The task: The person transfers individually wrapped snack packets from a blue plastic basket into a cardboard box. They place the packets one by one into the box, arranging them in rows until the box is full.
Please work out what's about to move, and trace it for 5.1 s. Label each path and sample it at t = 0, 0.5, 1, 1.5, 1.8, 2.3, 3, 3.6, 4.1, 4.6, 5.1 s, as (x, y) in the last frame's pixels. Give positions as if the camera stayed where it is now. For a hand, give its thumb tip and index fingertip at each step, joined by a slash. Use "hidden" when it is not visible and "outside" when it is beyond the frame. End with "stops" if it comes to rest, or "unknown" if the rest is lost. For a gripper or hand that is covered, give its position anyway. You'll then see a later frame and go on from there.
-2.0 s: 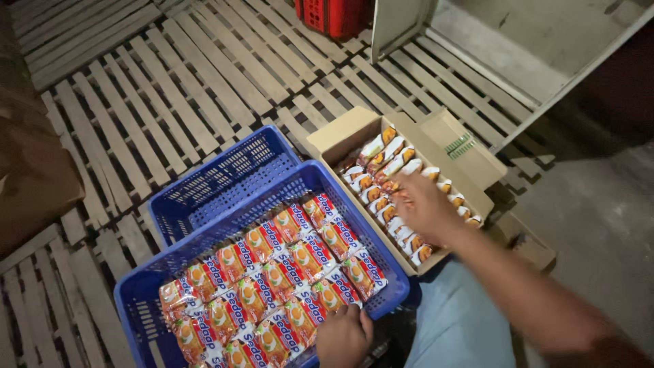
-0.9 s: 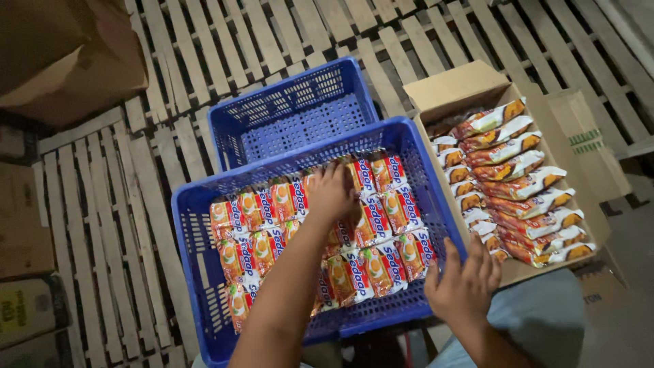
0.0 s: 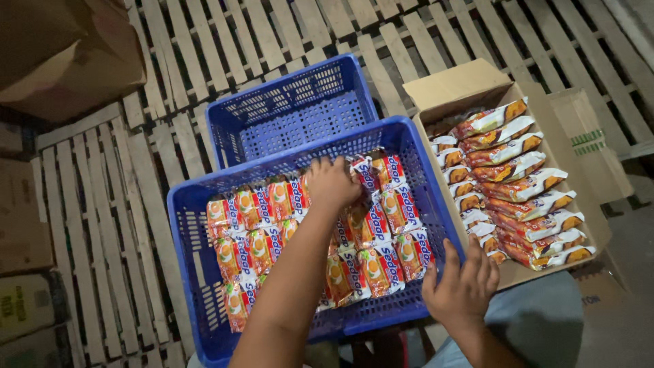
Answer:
red and white Sedaap noodle packet: (361, 176) (350, 197) (382, 271) (513, 196) (526, 105) (485, 102) (488, 100) stops
left hand: (357, 182)/(343, 167) (334, 208)/(328, 192) (359, 279)/(356, 272) (421, 316)/(407, 295) (421, 311)/(403, 307) (417, 314)/(400, 296) (420, 313)/(402, 305) (420, 313)/(402, 307) (425, 313)/(409, 310) (429, 319)/(409, 312) (352, 280)/(351, 275)
right hand: (434, 270)/(449, 246) (435, 271)/(447, 248) (422, 307)/(414, 307) (536, 238)/(560, 217) (562, 140)/(551, 119) (484, 115)/(478, 113) (469, 157)/(484, 115) (519, 260)/(538, 212) (509, 220)/(520, 183) (466, 258)/(482, 234) (466, 255)/(474, 245)

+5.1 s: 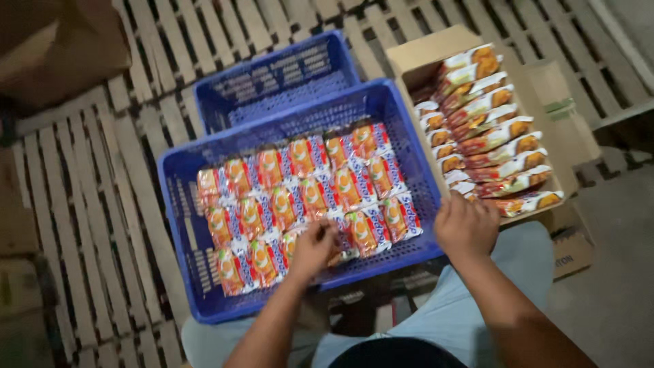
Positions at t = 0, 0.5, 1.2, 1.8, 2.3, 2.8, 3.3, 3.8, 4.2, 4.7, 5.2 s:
red and white Sedaap noodle packet: (353, 185) (353, 185) (352, 185) (347, 236) (433, 251) (480, 212) (480, 212) (477, 208) (492, 215) stops
left hand: (341, 236)/(340, 233) (340, 186)/(340, 173) (353, 215)/(346, 201) (322, 243)/(316, 233) (359, 245)/(360, 238) (373, 258)/(359, 256) (372, 260)/(358, 260) (372, 260)/(361, 256) (347, 238)/(342, 232) (367, 227)/(359, 225) (371, 257)/(360, 241)
right hand: (446, 207)/(454, 198) (445, 208)/(452, 200) (448, 204)/(451, 203) (434, 235)/(446, 208) (479, 271)/(455, 252) (502, 231)/(473, 219) (513, 226)/(479, 223) (477, 208)/(468, 191) (431, 232)/(442, 209) (431, 229)/(429, 222) (432, 234)/(428, 229)

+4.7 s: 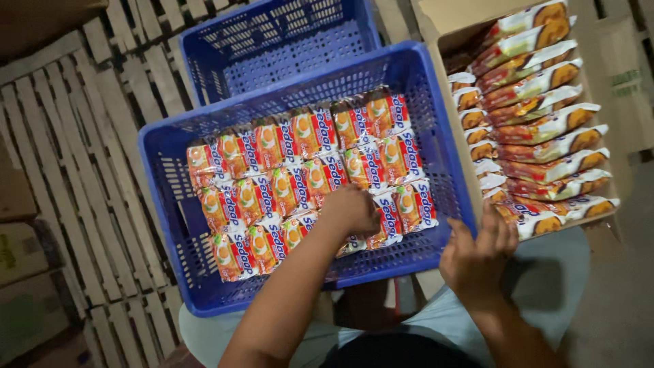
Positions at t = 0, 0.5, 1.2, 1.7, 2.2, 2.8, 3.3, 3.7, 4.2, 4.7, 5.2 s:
red and white Sedaap noodle packet: (381, 221) (381, 221) (388, 282) (556, 200) (536, 216) (517, 210) (527, 209) stops
red and white Sedaap noodle packet: (314, 133) (314, 133) (314, 133) (314, 133) (314, 133) (314, 133) (314, 133) (314, 133) (313, 134) (315, 141) (307, 188)
left hand: (380, 224)/(370, 219) (383, 262)/(372, 241) (367, 275)/(373, 274) (374, 275)/(364, 259) (375, 269)/(367, 260) (377, 272)/(367, 265) (358, 265)/(359, 259) (297, 197)/(298, 201) (325, 163)/(318, 109) (326, 171)/(309, 147) (308, 218)/(295, 205)
right hand: (454, 235)/(452, 226) (455, 242)/(451, 235) (415, 312)/(393, 306) (602, 246)/(589, 200) (550, 235)/(495, 211) (510, 219)/(508, 184) (433, 235)/(432, 223) (439, 230)/(434, 221) stops

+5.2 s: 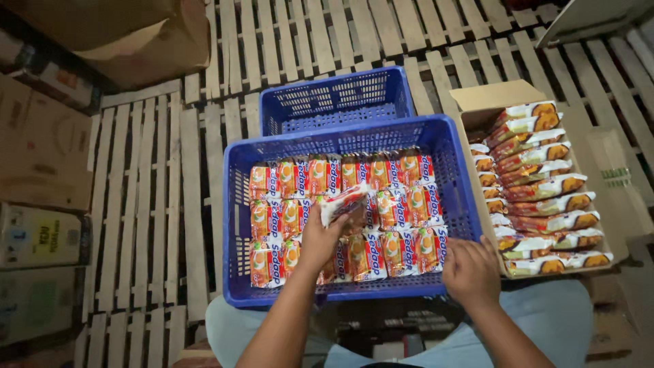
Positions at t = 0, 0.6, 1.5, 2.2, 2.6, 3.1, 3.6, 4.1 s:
red and white Sedaap noodle packet: (346, 204) (408, 291) (512, 235) (520, 231) stops
red and white Sedaap noodle packet: (360, 217) (360, 217) (360, 217) (360, 217) (360, 217) (360, 217) (361, 209) (351, 229)
left hand: (346, 223)/(337, 214) (383, 268)/(405, 298) (401, 290)/(391, 284) (406, 290)/(392, 287) (369, 271)/(377, 268) (331, 215)/(339, 206) (363, 215)/(355, 203) (346, 249)/(341, 231)
right hand: (452, 258)/(447, 251) (451, 319)/(420, 298) (527, 246)/(500, 241) (475, 253)/(474, 238) (443, 258)/(447, 249) (451, 264)/(445, 260) (452, 263)/(447, 259) (447, 261)/(446, 258)

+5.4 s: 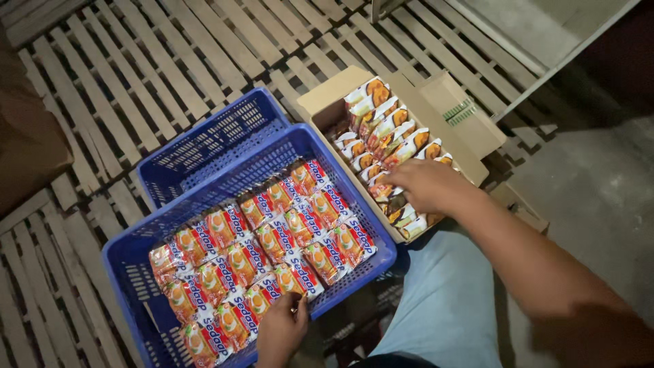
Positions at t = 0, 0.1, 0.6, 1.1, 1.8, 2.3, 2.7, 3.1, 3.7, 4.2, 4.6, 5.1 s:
red and white Sedaap noodle packet: (297, 278) (297, 278) (297, 278) (297, 278) (297, 278) (297, 283) (297, 286) (309, 275) (399, 172) (383, 179) (382, 175) (380, 174)
left hand: (306, 306)/(302, 310) (305, 306)/(303, 305) (305, 307)/(305, 306) (306, 306)/(303, 306) (254, 300)/(259, 288) (298, 281)/(287, 266) (299, 306)/(296, 291) (286, 283)/(289, 273) (311, 305)/(306, 303) (309, 300)/(308, 297) (310, 300)/(307, 300) (297, 295)/(290, 314)
right hand: (414, 194)/(382, 187) (407, 192)/(379, 192) (413, 192)/(375, 192) (401, 233)/(394, 230) (355, 249)/(356, 243) (366, 249)/(365, 247) (367, 252)/(370, 256) (348, 297)/(321, 293) (438, 190)/(419, 160) (400, 180)/(370, 185) (400, 192)/(370, 173) (357, 252)/(355, 239)

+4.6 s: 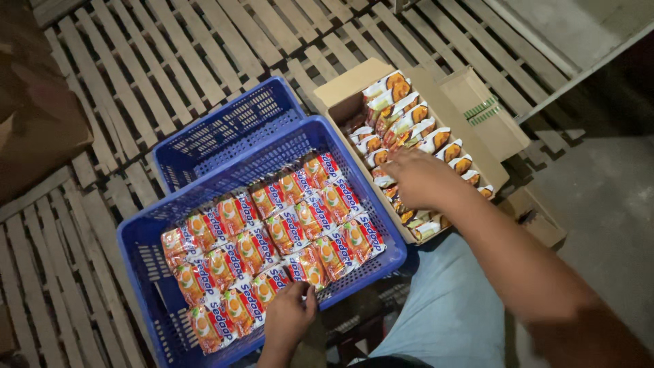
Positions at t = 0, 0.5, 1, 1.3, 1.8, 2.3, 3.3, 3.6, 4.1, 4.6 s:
red and white Sedaap noodle packet: (236, 213) (236, 213) (236, 213) (236, 213) (235, 214) (231, 239) (384, 179) (388, 155) (382, 157) (385, 159)
left hand: (314, 295)/(311, 295) (302, 289)/(294, 307) (250, 289)/(249, 285) (225, 249)/(221, 236) (235, 223)/(225, 204) (229, 262)/(218, 237) (325, 292)/(313, 276) (336, 291)/(321, 280) (334, 299)/(320, 290) (336, 296)/(322, 288)
right hand: (412, 193)/(381, 171) (364, 250)/(362, 237) (371, 248)/(366, 241) (379, 248)/(372, 241) (377, 248)/(372, 241) (373, 246)/(368, 240) (421, 203)/(401, 175) (410, 166)/(397, 159) (396, 178)/(368, 171) (389, 192)/(375, 165)

